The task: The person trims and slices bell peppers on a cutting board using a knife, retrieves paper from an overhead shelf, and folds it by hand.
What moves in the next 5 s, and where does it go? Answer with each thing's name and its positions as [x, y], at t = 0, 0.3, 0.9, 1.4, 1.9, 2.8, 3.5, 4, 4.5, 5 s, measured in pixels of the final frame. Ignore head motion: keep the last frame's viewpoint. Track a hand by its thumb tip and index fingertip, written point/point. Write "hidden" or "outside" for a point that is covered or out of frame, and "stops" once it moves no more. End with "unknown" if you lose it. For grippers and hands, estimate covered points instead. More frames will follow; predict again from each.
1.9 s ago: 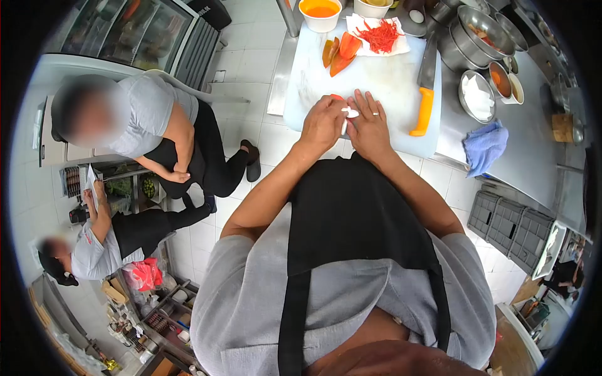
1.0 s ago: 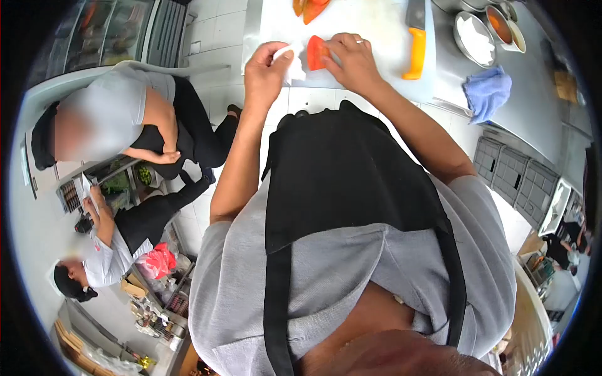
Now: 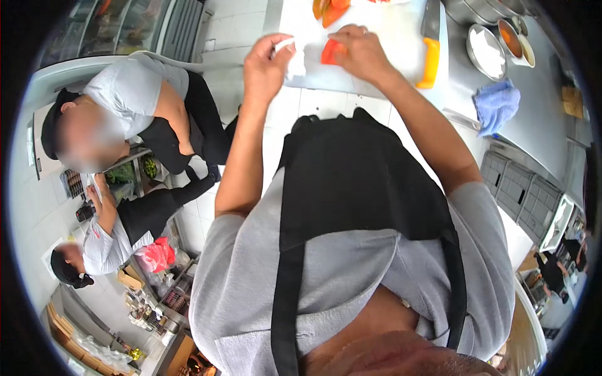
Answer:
white paper towel: [293, 58] [314, 54] [325, 36] [301, 36] [295, 36] [334, 41] [284, 53] [333, 64] [338, 62] [353, 57]
red bell pepper piece: [332, 53] [344, 47] [343, 43] [360, 33] [378, 23] stops
long red bell pepper piece: [340, 3] [340, 3] [340, 3] outside [339, 48] [347, 51] [339, 58] [348, 64] [351, 66] [357, 51]
left hand: [294, 50]/[290, 43] [311, 48]/[308, 43] [325, 33]/[323, 28] [304, 31]/[299, 28] [292, 31]/[289, 29] [328, 39]/[331, 32] [278, 52]/[279, 40] [320, 69]/[330, 59] [328, 65]/[338, 57] [340, 65]/[350, 58]
right hand: [339, 53]/[332, 39] [356, 60]/[361, 45] [345, 58]/[352, 34] [338, 2]/outside [351, 51]/[348, 38] [348, 64]/[352, 46] [346, 63]/[333, 44] [345, 74]/[350, 49] [345, 76]/[353, 49] [345, 77]/[356, 47]

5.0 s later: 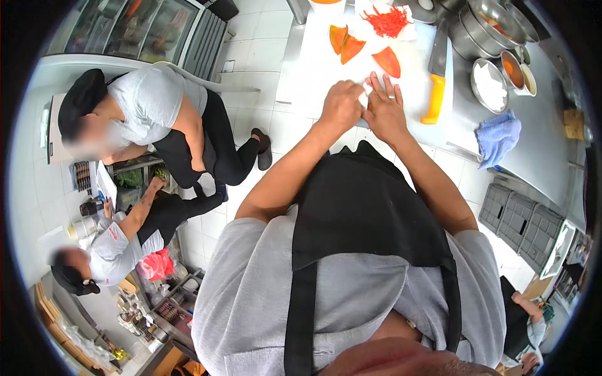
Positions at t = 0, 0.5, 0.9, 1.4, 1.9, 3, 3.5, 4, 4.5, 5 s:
white paper towel: [365, 93] [313, 87] [320, 84] [301, 79] [337, 72] [340, 62] [352, 66] [331, 73] [310, 82] [312, 83]
long red bell pepper piece: [369, 87] [355, 98] [383, 80] stops
orange-red bell pepper piece: [352, 49] [352, 49] [352, 49] [346, 74] hidden [349, 78] [355, 78] [351, 74] [343, 74] [345, 84]
left hand: [352, 100]/[362, 93] [311, 88]/[315, 82] [321, 85]/[316, 81] [300, 79]/[300, 67] [338, 78]/[333, 64] [339, 65]/[337, 60] [348, 66]/[347, 63] [340, 72]/[337, 72] [307, 84]/[306, 82] [315, 79]/[312, 76]
right hand: [357, 112]/[368, 83] [356, 107]/[366, 78] [367, 67]/[363, 51] [343, 104]/[342, 88] [342, 71]/[343, 70] [350, 86]/[354, 70] [348, 84]/[358, 59] [349, 84]/[359, 59] [346, 81]/[348, 55] [354, 94]/[358, 76]

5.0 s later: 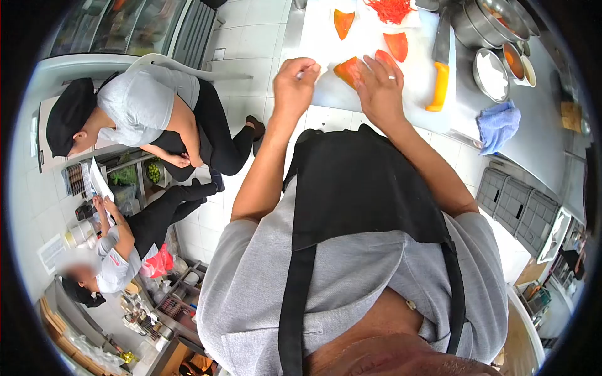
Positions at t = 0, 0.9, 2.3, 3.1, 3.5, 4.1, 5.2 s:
white paper towel: [314, 71] hidden [291, 57] [344, 60] [362, 67] [373, 79] [284, 134]
orange-green bell pepper piece: [343, 23] [343, 23] [344, 29] [338, 45] [334, 55] stops
left hand: [317, 67]/[315, 64] [321, 60]/[323, 56] [292, 59]/[289, 47] [328, 57]/[328, 54] [365, 83]/[353, 54] [358, 78]/[356, 62] [282, 139]/[278, 135]
right hand: [358, 82]/[362, 64] [360, 88]/[366, 66] [346, 27]/[333, 18] [358, 60]/[351, 48] [378, 65]/[365, 51] [409, 63]/[385, 48] [305, 146]/[290, 143]

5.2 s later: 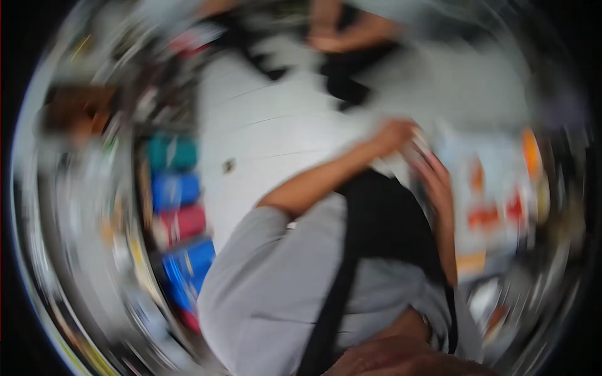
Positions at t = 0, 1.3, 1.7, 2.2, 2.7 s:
white paper towel: [420, 143] [472, 177] [488, 163] [491, 190] [483, 188]
left hand: [412, 141]/[413, 136] [473, 170]/[477, 168] [488, 158]/[492, 155] [487, 190]/[492, 186] [481, 179]/[485, 184]
right hand: [419, 165]/[414, 149] [464, 189]/[484, 189] [488, 178]/[485, 169] [489, 172]/[482, 177] [493, 167]/[487, 163]

